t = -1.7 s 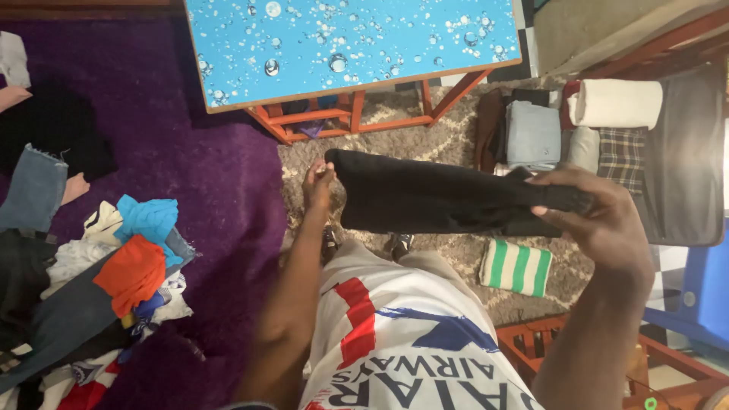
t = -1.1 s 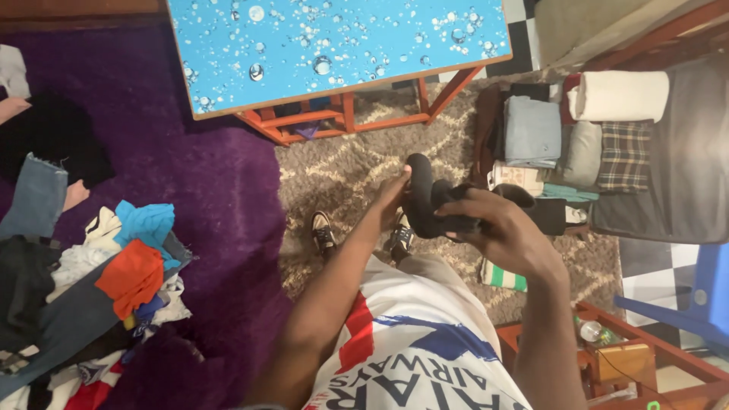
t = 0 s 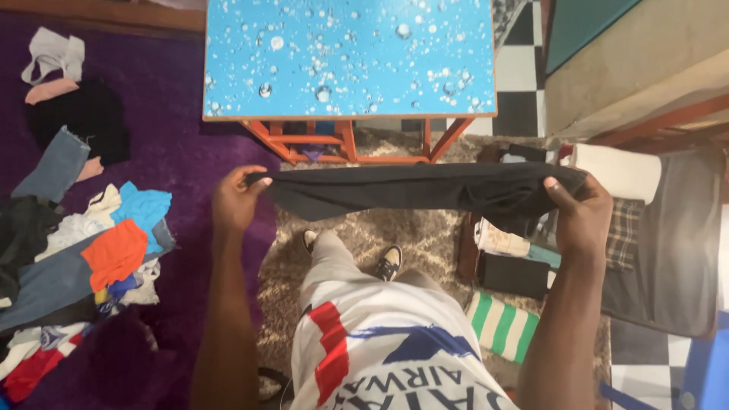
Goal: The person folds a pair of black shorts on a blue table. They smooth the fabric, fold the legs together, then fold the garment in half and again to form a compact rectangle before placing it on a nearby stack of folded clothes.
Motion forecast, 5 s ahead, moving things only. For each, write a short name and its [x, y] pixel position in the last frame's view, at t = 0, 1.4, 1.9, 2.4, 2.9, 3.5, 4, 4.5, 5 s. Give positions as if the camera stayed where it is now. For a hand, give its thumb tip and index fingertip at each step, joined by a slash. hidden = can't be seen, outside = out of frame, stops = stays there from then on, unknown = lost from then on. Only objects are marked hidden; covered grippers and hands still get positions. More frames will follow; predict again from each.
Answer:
black shorts: [416, 188] [348, 57] [352, 69] [345, 38] [346, 41] [347, 53] [344, 55] [342, 50] [344, 44]
left hand: [271, 182]/[264, 169] outside/[240, 5] [254, 12]/[239, 17] [316, 39]/[309, 17] [321, 33]/[302, 5] [368, 40]/[367, 13] [294, 15]/outside [290, 28]/[274, 7] [300, 36]/[290, 21]
right hand: [548, 184]/[555, 173] [450, 2]/[453, 8] [437, 19]/[452, 22] [376, 46]/[398, 24] [370, 54]/[389, 33] [397, 27]/[407, 9] [397, 33]/[408, 15] [359, 48]/[376, 26] [420, 67]/[443, 47]

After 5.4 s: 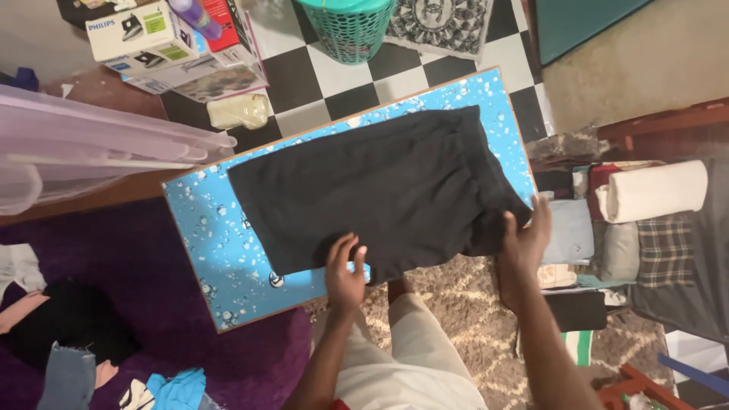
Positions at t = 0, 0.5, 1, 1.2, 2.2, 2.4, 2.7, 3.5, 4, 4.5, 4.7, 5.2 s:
black shorts: [382, 191] [386, 193] [396, 208] [391, 228] [369, 220] [369, 208] [379, 197] [385, 195] [385, 199] [380, 202] [374, 196] [370, 195]
left hand: [362, 249]/[355, 239] [386, 302]/[363, 282] [358, 282]/[363, 274] [338, 283]/[340, 284] [382, 214]/[356, 191] [388, 192]/[355, 171] [393, 169]/[347, 149] [344, 184]/[321, 157] [350, 262]/[331, 237] [327, 230]/[314, 204] [318, 224]/[306, 195] [363, 244]/[346, 218]
right hand: [508, 220]/[532, 202] [475, 259]/[481, 249] [472, 276]/[466, 259] [468, 274]/[458, 263] [437, 222]/[447, 193] [436, 205]/[450, 176] [434, 179]/[446, 149] [448, 196]/[463, 162] [407, 241]/[410, 212] [430, 216]/[436, 188] [435, 224]/[443, 195] [379, 238]/[379, 208]

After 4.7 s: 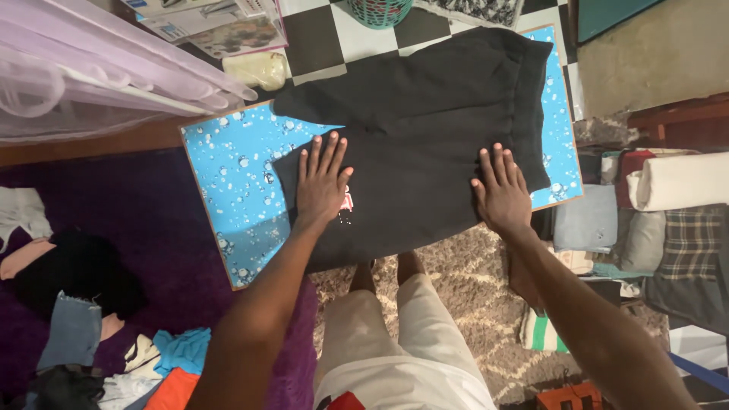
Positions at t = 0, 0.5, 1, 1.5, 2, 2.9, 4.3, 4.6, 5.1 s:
black shorts: [412, 146] [408, 145] [415, 139] [419, 143] [422, 142] [416, 146] [421, 152] [420, 164] [412, 205]
left hand: [351, 171]/[341, 140] [396, 195]/[380, 167] [415, 176]/[403, 145] [435, 171]/[414, 136] [417, 168]/[405, 135] [396, 221]/[392, 192] [341, 263]/[344, 252] [317, 271]/[324, 259] [290, 305]/[295, 289]
right hand: [474, 181]/[484, 151] [412, 191]/[415, 160] [470, 147]/[491, 126] [479, 156]/[495, 128] [476, 158]/[497, 128] [436, 200]/[446, 172] [529, 186]/[535, 187] [529, 198]/[525, 186] [517, 262]/[513, 251]

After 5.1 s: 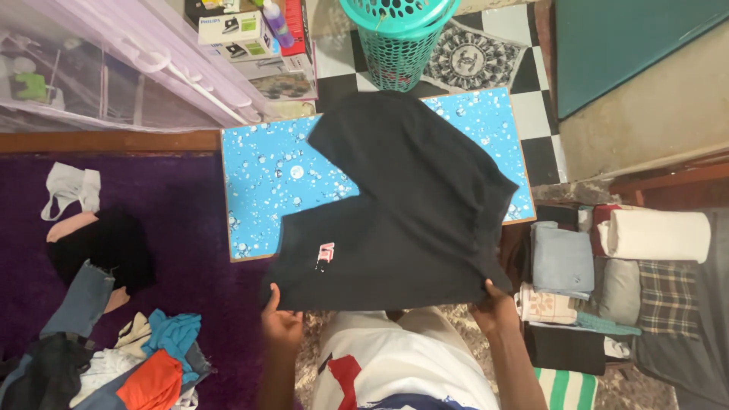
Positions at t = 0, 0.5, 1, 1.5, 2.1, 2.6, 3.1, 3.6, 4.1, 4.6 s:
black shorts: [393, 216] [405, 192] [405, 155] [415, 152] [417, 160] [418, 171] [400, 170] [401, 169] [401, 177] [396, 176]
left hand: [274, 287]/[282, 278] [300, 197]/[291, 185] [313, 122]/[304, 113] [356, 66]/[342, 65] [348, 119]/[340, 107] [348, 140]/[334, 135] [325, 186]/[314, 192] [329, 172]/[310, 168] [314, 143]/[301, 140] [315, 139]/[306, 133]
right hand: [487, 282]/[484, 274] [503, 262]/[507, 254] [517, 218]/[528, 210] [523, 184]/[536, 189] [512, 205]/[512, 218] [518, 202]/[522, 210] [514, 148]/[528, 147] [445, 198]/[451, 181] [443, 201]/[451, 190] [442, 202]/[451, 191]

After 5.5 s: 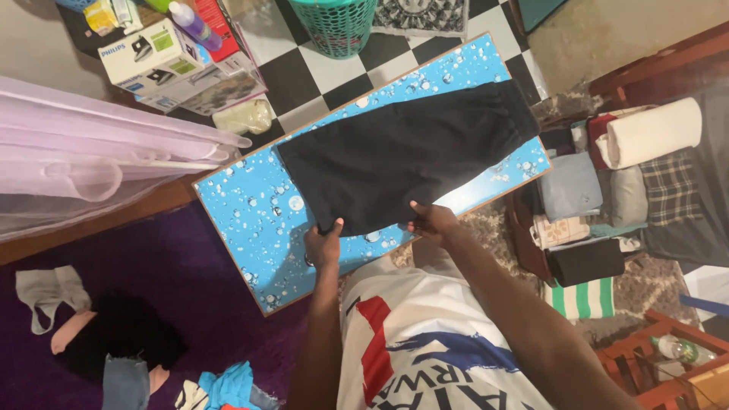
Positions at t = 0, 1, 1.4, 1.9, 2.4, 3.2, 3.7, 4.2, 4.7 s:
black shorts: [399, 157] [400, 164] [404, 162] [403, 156] [409, 165] [408, 167] [413, 172] [391, 169] [394, 166]
left hand: [342, 220]/[332, 223] [389, 231]/[382, 228] [415, 215]/[404, 214] [411, 215]/[409, 230] [406, 222]/[410, 227] [406, 222]/[409, 226] [404, 230]/[410, 236] [414, 210]/[422, 219] [458, 200]/[464, 211]
right hand: [414, 203]/[417, 212] [458, 209]/[454, 208] [459, 193]/[453, 189] [444, 197]/[437, 174] [496, 157]/[490, 149] [496, 125]/[492, 118] [479, 123]/[479, 108] [469, 133]/[473, 127] [482, 130]/[489, 122]

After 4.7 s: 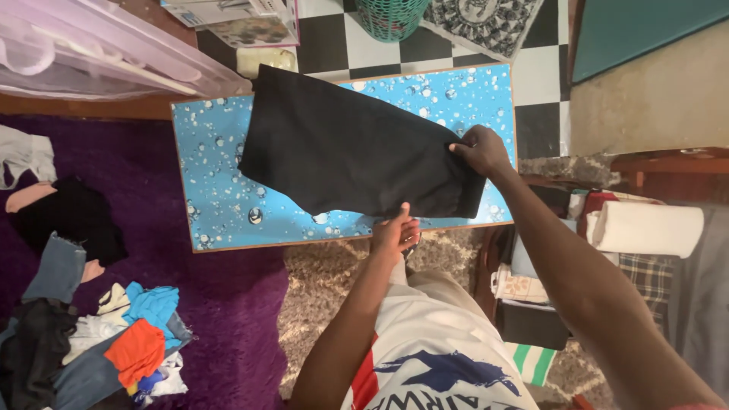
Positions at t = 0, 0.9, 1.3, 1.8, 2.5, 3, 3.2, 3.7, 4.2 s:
black shorts: [355, 150] [359, 145] [354, 143] [349, 142] [375, 163] [370, 160] [367, 161] [364, 158] [372, 160]
left hand: [404, 207]/[408, 221] [437, 203]/[447, 220] [391, 193]/[396, 205] [416, 153]/[409, 118] [306, 136]/[290, 107] [305, 141]/[286, 117] [293, 139]/[276, 115] [277, 113]/[260, 87] [334, 176]/[326, 149]
right hand: [452, 148]/[465, 143] [462, 163]/[471, 147] [425, 161]/[438, 137] [420, 155]/[435, 131] [445, 160]/[455, 133] [359, 151]/[366, 125] [361, 155]/[368, 129] [359, 156]/[368, 128] [347, 179]/[362, 152]

